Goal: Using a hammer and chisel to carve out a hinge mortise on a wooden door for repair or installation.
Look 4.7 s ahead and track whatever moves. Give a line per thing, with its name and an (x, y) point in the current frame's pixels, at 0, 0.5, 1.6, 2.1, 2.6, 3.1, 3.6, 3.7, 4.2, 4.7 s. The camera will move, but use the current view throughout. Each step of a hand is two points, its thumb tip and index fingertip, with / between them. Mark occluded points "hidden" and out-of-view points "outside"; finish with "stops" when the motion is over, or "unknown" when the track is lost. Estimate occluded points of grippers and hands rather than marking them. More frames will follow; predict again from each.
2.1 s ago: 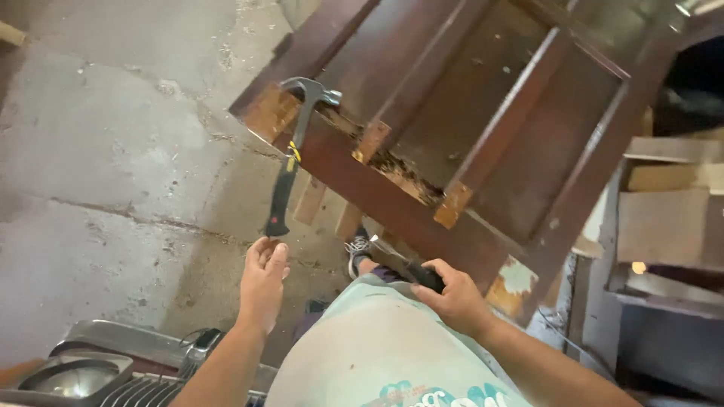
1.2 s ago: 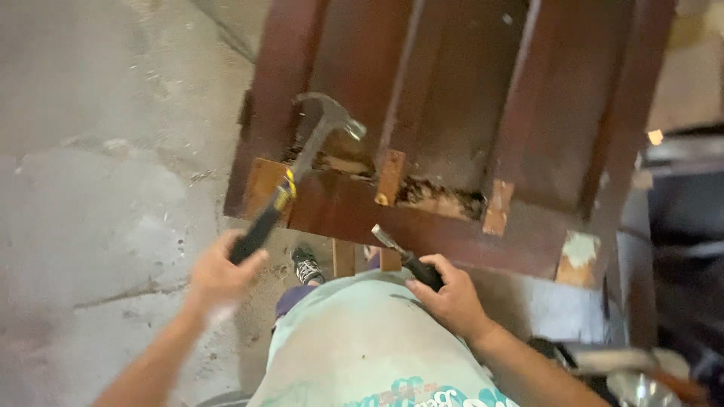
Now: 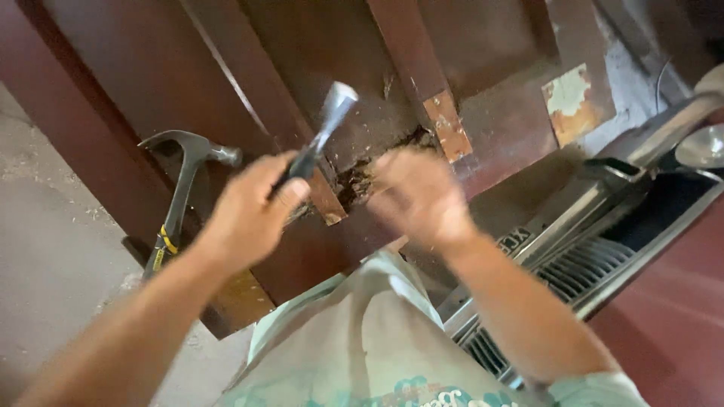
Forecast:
wood chisel with black handle: (310, 156) (341, 129) (354, 112) (369, 111) (367, 102) (358, 111) (359, 112) (350, 104) (364, 112) (335, 116)
left hand: (305, 184)/(303, 161) (333, 125)/(315, 119) (348, 112)/(312, 91) (365, 111)/(328, 95) (362, 101)/(328, 87) (353, 114)/(327, 96) (355, 118)/(325, 96) (342, 104)/(316, 83) (357, 113)/(328, 94) (331, 115)/(298, 92)
right hand: (370, 193)/(370, 180) (482, 100)/(496, 84) (486, 97)/(500, 82) (485, 95)/(499, 81) (484, 94)/(498, 79) (483, 94)/(496, 80) stops

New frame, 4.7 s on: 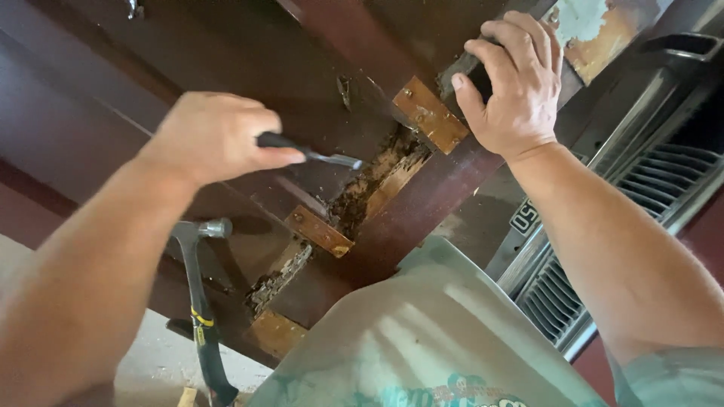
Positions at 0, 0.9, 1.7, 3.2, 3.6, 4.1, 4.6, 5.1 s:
wood chisel with black handle: (303, 151) (311, 156) (253, 150) (269, 163) (279, 170) (298, 210) (331, 275) (333, 311)
left hand: (298, 156)/(256, 142) (307, 164)/(276, 143) (255, 133)/(206, 120) (267, 140)/(226, 137) (280, 147)/(242, 142) (290, 240)/(273, 232) (326, 309)/(320, 268) (314, 337)/(334, 319)
right hand: (459, 69)/(473, 46) (459, 70)/(472, 43) (454, 70)/(466, 44) (450, 72)/(460, 46) (449, 72)/(463, 45) (453, 70)/(467, 44) (452, 86)/(461, 65) (452, 89)/(457, 70)

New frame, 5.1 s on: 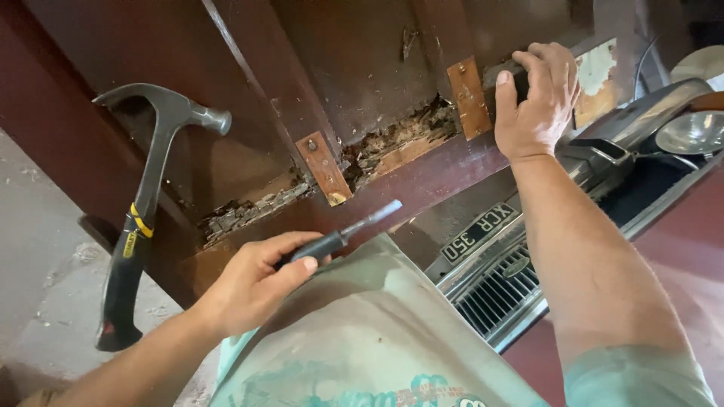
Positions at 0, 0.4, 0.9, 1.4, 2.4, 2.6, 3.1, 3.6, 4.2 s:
wood chisel with black handle: (337, 240) (347, 208) (365, 189) (371, 182) (394, 168) (394, 165) (399, 163) (392, 169) (393, 170)
left hand: (312, 260)/(331, 251) (334, 233)/(340, 209) (352, 206)/(359, 185) (360, 205)/(364, 187) (379, 192)/(378, 197) (379, 189)/(381, 187) (387, 191)/(384, 196) (379, 197)/(378, 195) (378, 195)/(372, 203)
right hand: (507, 73)/(513, 61) (504, 72)/(512, 58) (511, 73)/(520, 57) (350, 206)/(345, 174) (375, 168)/(369, 152) (375, 167)/(369, 148) (384, 165)/(375, 148) (376, 161)/(368, 151) (376, 170)/(369, 153)

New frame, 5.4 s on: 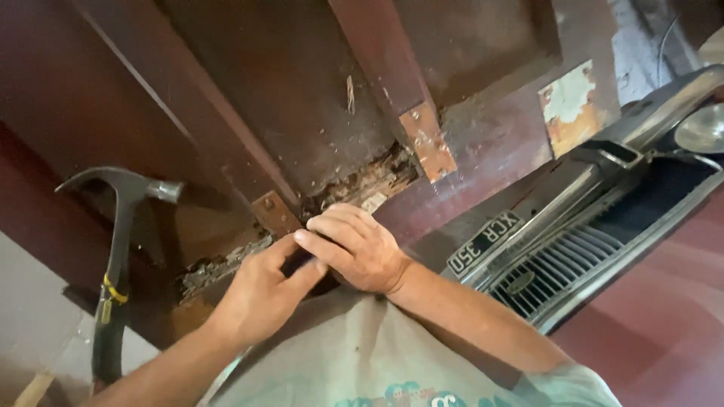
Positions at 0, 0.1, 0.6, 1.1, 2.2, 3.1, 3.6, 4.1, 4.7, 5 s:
claw hammer with black and yellow grip: (116, 277) (116, 277) (116, 277) (116, 277) (116, 277) (139, 291) (228, 404) outside (279, 406) (297, 374)
wood chisel with black handle: (329, 233) (327, 238) (330, 230) (330, 228) (319, 244) (319, 252) (314, 256) (320, 258) (323, 259) (327, 258)
left hand: (321, 261)/(320, 253) (322, 284)/(308, 251) (312, 256)/(303, 250) (312, 247)/(305, 252) (307, 269)/(284, 237) (152, 318)/(121, 297) outside outside outside/(314, 404) (318, 393)/(331, 383)
right hand: (316, 242)/(300, 235) (316, 244)/(301, 243) (306, 252)/(289, 234) (327, 248)/(291, 237) (294, 274)/(289, 249) (299, 273)/(286, 261) (298, 276)/(280, 260) (304, 278)/(286, 264) (308, 280)/(291, 270) (311, 282)/(295, 270)

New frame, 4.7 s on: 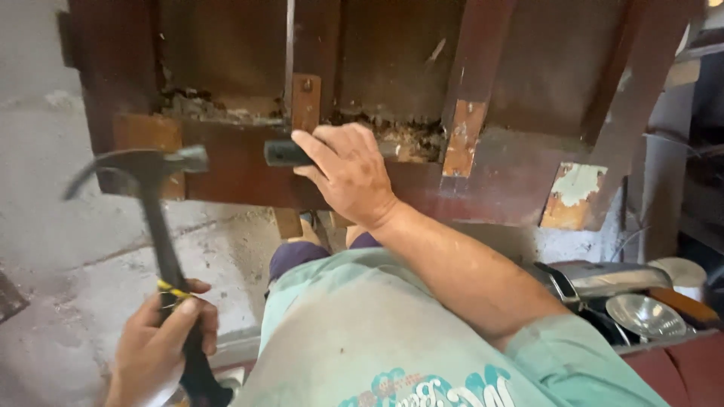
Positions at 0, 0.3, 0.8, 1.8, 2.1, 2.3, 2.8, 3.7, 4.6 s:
claw hammer with black and yellow grip: (171, 275) (211, 258) (208, 256) (210, 249) (217, 250) (214, 250) (220, 251) (199, 254) (195, 234)
left hand: (195, 301)/(208, 293) (223, 281)/(239, 284) (225, 280)/(236, 289) (230, 272)/(236, 280) (235, 276)/(236, 296) (237, 275)/(239, 284) (236, 282)/(236, 302) (216, 277)/(222, 288) (212, 261)/(216, 270)
right hand: (299, 166)/(298, 137) (302, 166)/(301, 140) (302, 164)/(301, 137) (301, 159)/(303, 134) (302, 161)/(305, 134) (304, 160)/(305, 133) (307, 161)/(307, 136) (291, 163)/(294, 134) (298, 147)/(308, 119)

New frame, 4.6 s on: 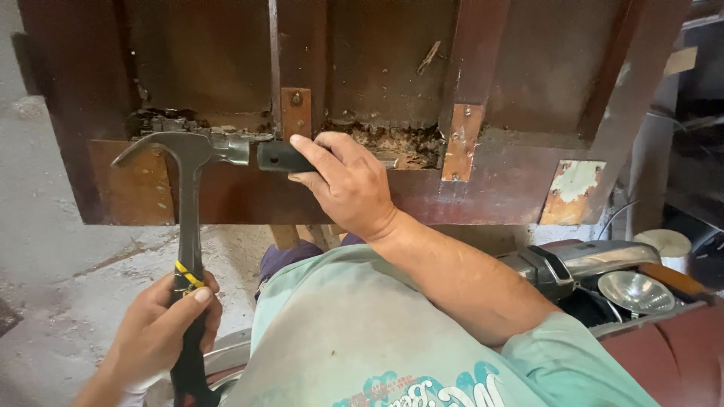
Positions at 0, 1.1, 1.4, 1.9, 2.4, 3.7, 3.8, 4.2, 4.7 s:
claw hammer with black and yellow grip: (189, 263) (194, 256) (193, 259) (206, 264) (209, 266) (207, 260) (214, 263) (208, 259) (217, 263)
wood chisel with black handle: (327, 159) (329, 158) (329, 158) (331, 161) (333, 161) (341, 162) stops
left hand: (209, 291)/(215, 299) (212, 284)/(216, 304) (216, 284)/(221, 298) (229, 289)/(229, 311) (229, 291)/(227, 306) (225, 285)/(225, 315) (235, 288)/(233, 308) (227, 286)/(223, 313) (237, 291)/(235, 312)
right hand: (291, 169)/(299, 141) (299, 163)/(302, 135) (300, 163)/(303, 137) (300, 166)/(304, 138) (299, 167)/(307, 140) (306, 171)/(313, 141) (308, 169)/(315, 140) (307, 172)/(314, 141) (312, 176)/(319, 145)

